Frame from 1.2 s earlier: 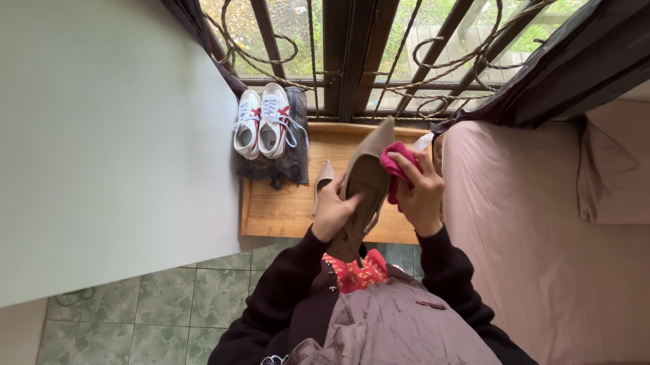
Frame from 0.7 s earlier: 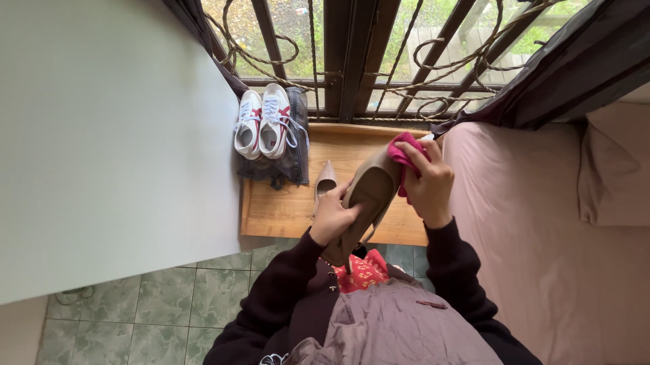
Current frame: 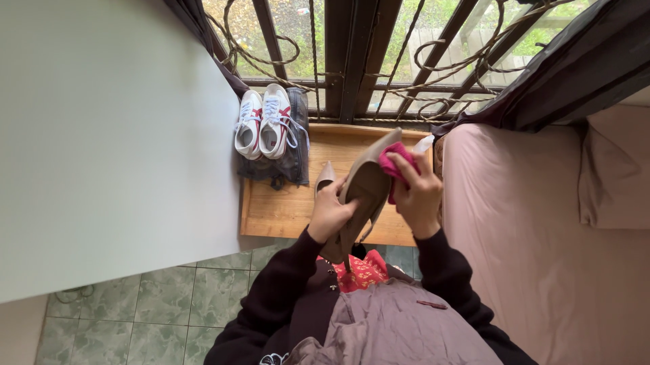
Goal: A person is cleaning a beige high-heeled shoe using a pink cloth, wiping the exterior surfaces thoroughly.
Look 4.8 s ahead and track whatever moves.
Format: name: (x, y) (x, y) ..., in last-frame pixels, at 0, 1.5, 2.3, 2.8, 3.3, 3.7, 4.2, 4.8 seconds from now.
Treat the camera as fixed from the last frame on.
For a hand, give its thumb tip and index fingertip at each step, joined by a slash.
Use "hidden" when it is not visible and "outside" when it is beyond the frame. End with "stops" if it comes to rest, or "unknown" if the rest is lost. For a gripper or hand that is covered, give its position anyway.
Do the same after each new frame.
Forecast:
beige high-heeled shoe: (364, 195) (349, 175) (350, 181) (357, 187) (354, 183) (346, 174) (350, 173) (352, 176)
pink cloth: (396, 165) (367, 204) (379, 198) (389, 193) (385, 191) (373, 201) (367, 208) (367, 207)
left hand: (361, 198)/(356, 171) (352, 172)/(343, 164) (356, 175)/(344, 158) (365, 188)/(356, 176) (364, 184)/(353, 174) (353, 175)/(343, 166) (353, 175)/(344, 163) (354, 177)/(342, 159)
right hand: (395, 168)/(388, 158) (367, 210)/(355, 199) (379, 193)/(372, 183) (394, 182)/(389, 169) (388, 186)/(382, 174) (371, 199)/(364, 191) (357, 214)/(348, 207) (361, 215)/(348, 205)

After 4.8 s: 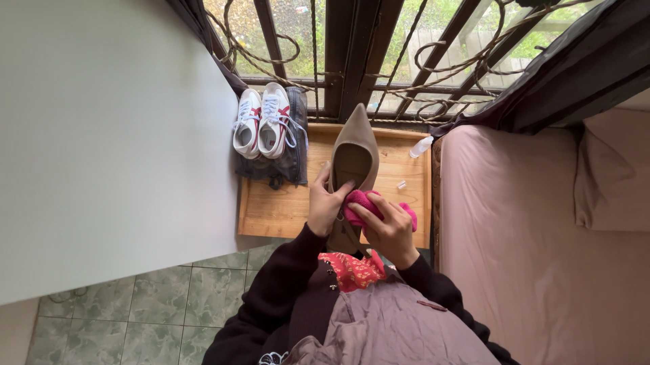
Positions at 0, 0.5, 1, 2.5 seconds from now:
beige high-heeled shoe: (352, 176) (358, 188) (357, 187) (364, 203)
pink cloth: (368, 208) (390, 191) (388, 191) (411, 165)
left hand: (355, 177)/(343, 159) (366, 190)/(356, 179) (366, 187)/(356, 178) (360, 212)/(360, 189)
right hand: (361, 215)/(349, 205) (394, 186)/(387, 175) (392, 188)/(386, 177) (413, 159)/(406, 144)

